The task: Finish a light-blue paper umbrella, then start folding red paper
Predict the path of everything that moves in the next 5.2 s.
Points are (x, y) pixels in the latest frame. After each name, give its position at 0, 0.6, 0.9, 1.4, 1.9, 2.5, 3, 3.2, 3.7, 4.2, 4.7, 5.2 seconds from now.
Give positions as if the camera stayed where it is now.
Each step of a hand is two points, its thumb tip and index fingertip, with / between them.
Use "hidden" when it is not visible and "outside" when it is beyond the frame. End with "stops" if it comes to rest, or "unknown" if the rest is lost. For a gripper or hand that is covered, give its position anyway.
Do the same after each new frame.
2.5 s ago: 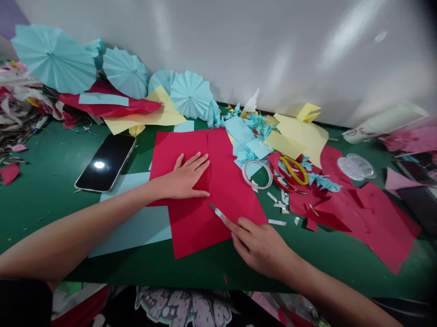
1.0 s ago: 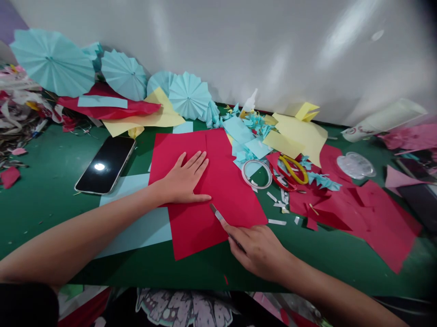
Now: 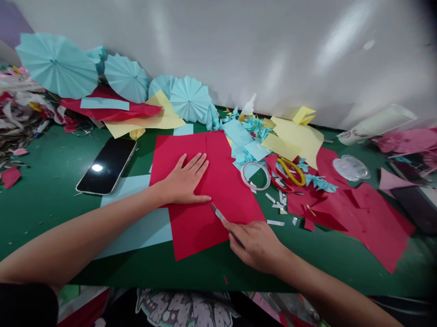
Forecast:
silver craft knife: (223, 218) (223, 217) (223, 216) (224, 215) (223, 213) (223, 211) (223, 209) (222, 207) (222, 206) (223, 205) (222, 201) (221, 196)
right hand: (232, 234)/(220, 220) (232, 232)/(221, 218) (233, 230)/(222, 217) (234, 230)/(222, 216) (231, 226)/(219, 208) (232, 224)/(220, 210) (230, 220)/(220, 207) (230, 219)/(217, 202) (230, 218)/(219, 204) (231, 217)/(220, 203) (230, 212)/(218, 197) (228, 206)/(218, 193)

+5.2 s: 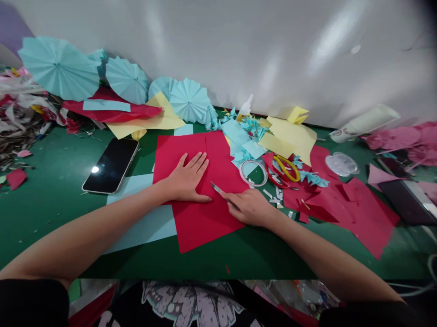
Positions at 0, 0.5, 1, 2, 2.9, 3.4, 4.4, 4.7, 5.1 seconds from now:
silver craft knife: (221, 193) (221, 187) (220, 182) (223, 199) (224, 198) (223, 197) (221, 188) (220, 184) (219, 181)
large red paper sheet: (182, 167) (182, 167) (182, 167) (182, 188) stops
right hand: (228, 202)/(218, 190) (228, 197)/(219, 186) (226, 192)/(218, 181) (231, 210)/(221, 197) (232, 211)/(220, 197) (232, 209)/(221, 196) (229, 199)/(219, 187) (227, 196)/(219, 185) (226, 191)/(219, 181)

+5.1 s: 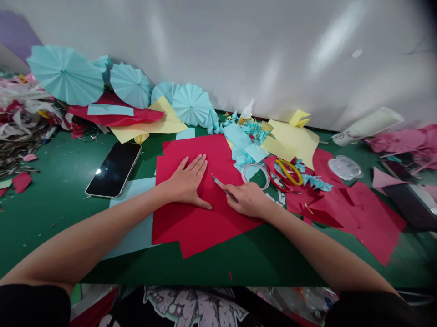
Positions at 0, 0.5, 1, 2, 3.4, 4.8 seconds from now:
silver craft knife: (221, 184) (220, 180) (218, 176) (217, 168) (218, 153) hidden
red paper half-sheet: hidden hidden hidden hidden (194, 223) (201, 177)
right hand: (228, 195)/(221, 185) (226, 190)/(220, 180) (224, 184)/(218, 175) (221, 175)/(216, 166) (211, 178)/(215, 168) (227, 218)/(212, 219)

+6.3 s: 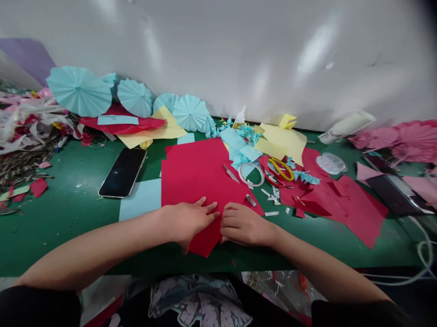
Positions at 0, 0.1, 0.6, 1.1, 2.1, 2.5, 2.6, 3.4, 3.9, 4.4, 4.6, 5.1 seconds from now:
red paper half-sheet: (206, 216) (208, 209) (215, 209) (213, 195) (231, 196) (222, 198) (223, 198) (219, 195) stops
left hand: (180, 253)/(218, 214) (182, 253)/(219, 214) (190, 228)/(215, 214) (178, 205)/(209, 193) (208, 228)/(222, 207) (204, 216)/(209, 189) (211, 223)/(215, 197) (224, 242)/(220, 208) (222, 233)/(219, 201) (224, 239)/(221, 209) (225, 246)/(224, 215) (226, 246)/(225, 216)
right hand: (219, 237)/(223, 232) (222, 222)/(221, 217) (244, 189)/(230, 182) (235, 202)/(225, 197) (242, 235)/(230, 231) (224, 200)/(227, 204) (222, 197)/(225, 200) (216, 180)/(218, 183) (214, 175)/(215, 177) stops

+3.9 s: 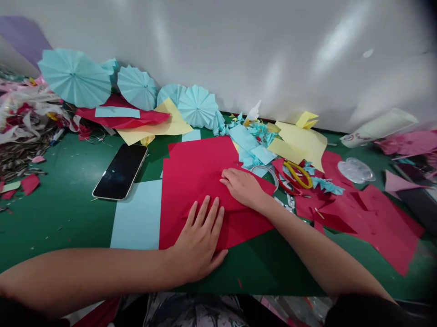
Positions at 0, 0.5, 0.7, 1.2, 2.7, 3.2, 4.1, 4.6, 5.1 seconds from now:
left hand: (228, 249)/(225, 210) (230, 257)/(227, 219) (231, 265)/(230, 226) (232, 265)/(232, 227) unknown

